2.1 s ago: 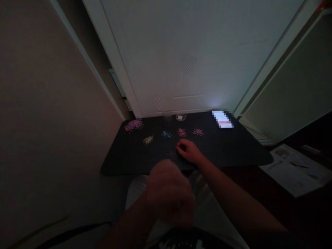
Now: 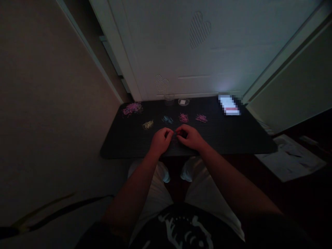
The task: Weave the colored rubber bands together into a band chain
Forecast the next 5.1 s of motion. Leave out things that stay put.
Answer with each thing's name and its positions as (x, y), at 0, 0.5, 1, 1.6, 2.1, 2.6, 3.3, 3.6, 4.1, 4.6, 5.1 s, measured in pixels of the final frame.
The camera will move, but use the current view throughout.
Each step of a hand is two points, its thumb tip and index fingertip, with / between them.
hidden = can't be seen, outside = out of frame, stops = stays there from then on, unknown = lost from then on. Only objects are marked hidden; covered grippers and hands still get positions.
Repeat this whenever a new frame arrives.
pink rubber band chain: (175, 133) (175, 134) (173, 141) (173, 140) (173, 139) (177, 135) stops
left hand: (172, 133)/(173, 135) (172, 133)/(173, 135) (165, 128)/(168, 130) unknown
right hand: (179, 137)/(176, 134) (179, 135)/(178, 135) (188, 122)/(188, 123) (179, 140)/(175, 140) (178, 139)/(177, 140) (180, 137)/(179, 138) (181, 136)/(180, 137) (181, 135)/(181, 136) (181, 136)/(180, 137) stops

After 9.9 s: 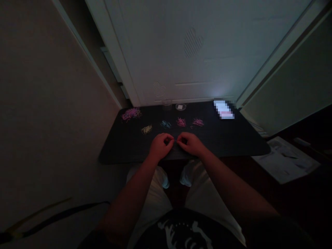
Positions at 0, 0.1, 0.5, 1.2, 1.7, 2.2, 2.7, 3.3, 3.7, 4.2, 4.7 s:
right hand: (179, 143)/(178, 143) (179, 143)/(178, 143) (179, 143)/(178, 143) (180, 142)/(179, 143) (186, 133)/(188, 129) (187, 132)/(189, 128) (190, 136)/(187, 132) (178, 143)/(177, 144) (180, 141)/(179, 143) (179, 143)/(178, 138) (179, 143)/(178, 142)

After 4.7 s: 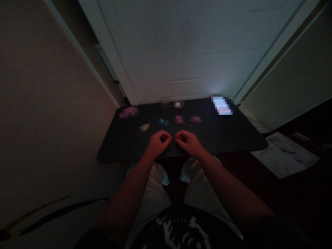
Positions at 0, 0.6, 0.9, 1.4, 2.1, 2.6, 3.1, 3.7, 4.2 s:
right hand: (176, 140)/(175, 139) (176, 141)/(174, 141) (176, 141)/(175, 141) (176, 140)/(175, 140) (177, 140)/(176, 140) (179, 137)/(179, 139) (183, 133)/(183, 134) (182, 134)/(182, 135) (195, 125)/(194, 126)

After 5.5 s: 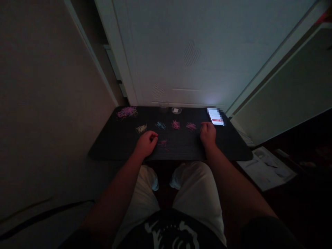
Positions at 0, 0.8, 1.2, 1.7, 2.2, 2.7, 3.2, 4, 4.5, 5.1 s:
pink rubber band chain: (163, 143) (165, 142) (163, 141) (163, 140) (166, 136) stops
left hand: (155, 138)/(156, 136) (161, 144)/(162, 142) (161, 143)/(162, 143) (161, 143)/(162, 144) (163, 139)/(166, 139) (165, 140)/(164, 142) (166, 142)/(165, 140) (164, 142)/(165, 142) (166, 140)/(166, 140) (164, 139)/(165, 140)

